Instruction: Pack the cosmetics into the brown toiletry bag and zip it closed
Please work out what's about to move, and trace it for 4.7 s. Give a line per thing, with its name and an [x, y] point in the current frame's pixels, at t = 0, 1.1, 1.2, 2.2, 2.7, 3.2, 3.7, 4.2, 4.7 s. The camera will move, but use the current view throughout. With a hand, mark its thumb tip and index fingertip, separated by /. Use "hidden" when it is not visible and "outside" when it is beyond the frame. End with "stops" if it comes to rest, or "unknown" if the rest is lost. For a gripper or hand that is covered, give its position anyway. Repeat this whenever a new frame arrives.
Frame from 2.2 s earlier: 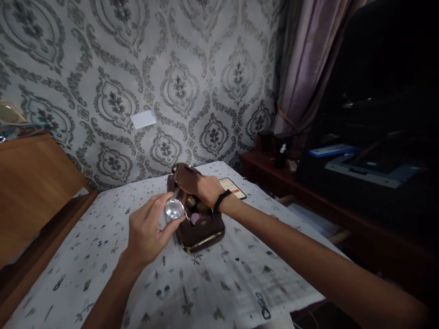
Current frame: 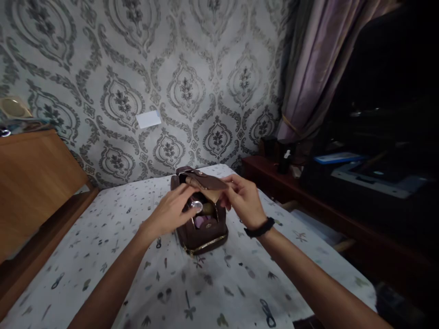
long beige cosmetic tube: [211, 195] [205, 190] [206, 191] [206, 201] [206, 206] [196, 191] [201, 195] [201, 194] hidden
left hand: [200, 207]/[203, 192] [199, 176]/[201, 165] [198, 179]/[201, 168] [195, 205]/[194, 204] [185, 187]/[191, 184] [184, 185]/[188, 183] [184, 186]/[186, 185] [197, 202]/[192, 187] [197, 205]/[196, 184]
right hand: [220, 186]/[219, 185] [207, 188]/[206, 177] [202, 192]/[206, 186] unknown

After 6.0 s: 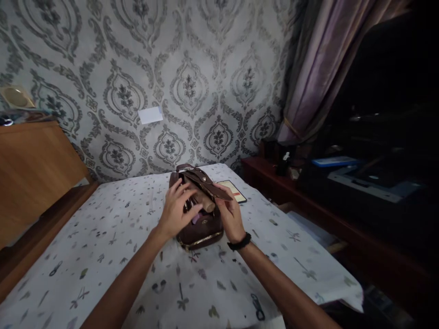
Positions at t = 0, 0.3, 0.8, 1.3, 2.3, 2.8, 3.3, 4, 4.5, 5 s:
left hand: [200, 201]/[198, 191] [213, 218]/[209, 199] [213, 214]/[209, 200] [212, 216]/[209, 197] [199, 202]/[203, 202] [213, 204]/[212, 204] [215, 201]/[214, 201] [188, 193]/[192, 192] [180, 185]/[181, 177] [178, 181]/[180, 177]
right hand: [215, 196]/[213, 185] [213, 193]/[215, 179] [212, 197]/[209, 183] [212, 195]/[210, 183] [215, 193]/[211, 185] [217, 195]/[212, 187] [218, 194]/[211, 184] [215, 186]/[208, 179] [209, 178]/[202, 172] unknown

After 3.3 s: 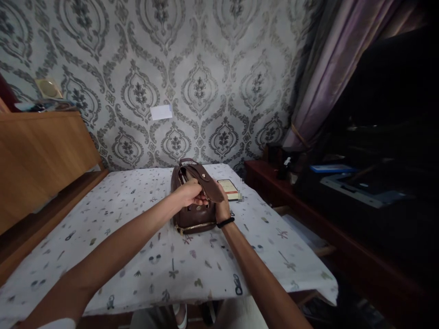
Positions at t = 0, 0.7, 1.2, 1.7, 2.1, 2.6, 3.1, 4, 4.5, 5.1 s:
left hand: [211, 192]/[211, 192] [187, 182]/[191, 181] [182, 176]/[184, 170] [181, 173]/[183, 170] [180, 161]/[181, 164] [182, 157]/[184, 162] [185, 159]/[186, 161] [201, 166]/[201, 164] [202, 167]/[200, 164] [196, 165]/[198, 164]
right hand: [215, 187]/[210, 179] [213, 180]/[208, 174] [208, 172]/[203, 167] unknown

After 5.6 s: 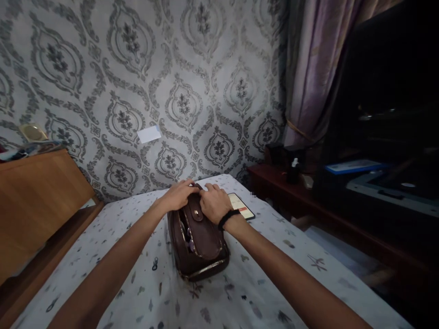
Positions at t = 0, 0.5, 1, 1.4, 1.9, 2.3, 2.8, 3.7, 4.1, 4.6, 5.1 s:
left hand: [184, 196]/[201, 194] [184, 194]/[200, 193] [184, 192]/[197, 194] [185, 190]/[198, 183] [195, 183]/[192, 187] [195, 181]/[189, 187] [195, 186]/[192, 190] [179, 191]/[182, 184] [172, 188]/[175, 191] [173, 191]/[175, 196] [189, 195]/[188, 191]
right hand: [203, 197]/[200, 196] [203, 199]/[198, 197] [207, 201]/[196, 200] [205, 201]/[195, 192] [204, 207]/[200, 197] [204, 206]/[199, 199] [204, 207]/[200, 198] [190, 228]/[202, 202] [190, 229]/[197, 207] [191, 229]/[196, 206] [211, 214]/[205, 203]

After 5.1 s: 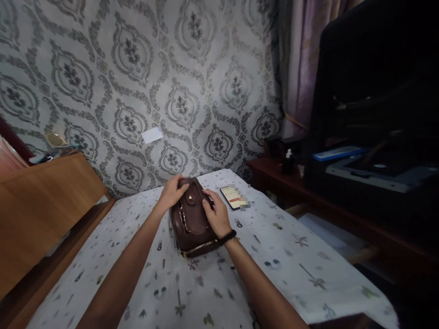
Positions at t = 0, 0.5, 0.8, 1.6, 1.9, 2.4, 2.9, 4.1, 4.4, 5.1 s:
left hand: [186, 185]/[186, 182] [194, 183]/[193, 184] [190, 176]/[189, 186] [180, 188]/[181, 182] [176, 187]/[180, 186] [175, 190]/[178, 188] [176, 190]/[176, 195] [192, 185]/[194, 186] [194, 184]/[193, 189] [180, 196]/[181, 191]
right hand: [204, 200]/[200, 191] [202, 199]/[201, 190] [196, 204]/[200, 190] [196, 207]/[201, 192] [181, 225]/[192, 202] [187, 223]/[187, 205] [187, 223]/[187, 207] [210, 214]/[205, 203] [209, 217]/[202, 203] [197, 217]/[203, 203]

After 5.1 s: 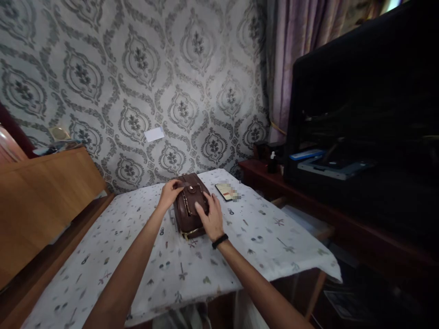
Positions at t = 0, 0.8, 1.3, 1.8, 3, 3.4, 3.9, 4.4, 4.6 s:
left hand: [182, 187]/[183, 183] [183, 189]/[183, 183] [180, 185]/[182, 184] [181, 182]/[179, 188] [200, 183]/[197, 185] [196, 186]/[196, 181] [184, 188]/[185, 192] [185, 194]/[187, 196] [190, 194]/[191, 192]
right hand: [199, 203]/[203, 193] [190, 203]/[197, 191] [185, 207]/[197, 192] [186, 207]/[196, 193] [206, 200]/[209, 193] [206, 201]/[210, 193] [196, 207]/[211, 192] [197, 207]/[211, 192] [202, 204]/[211, 192]

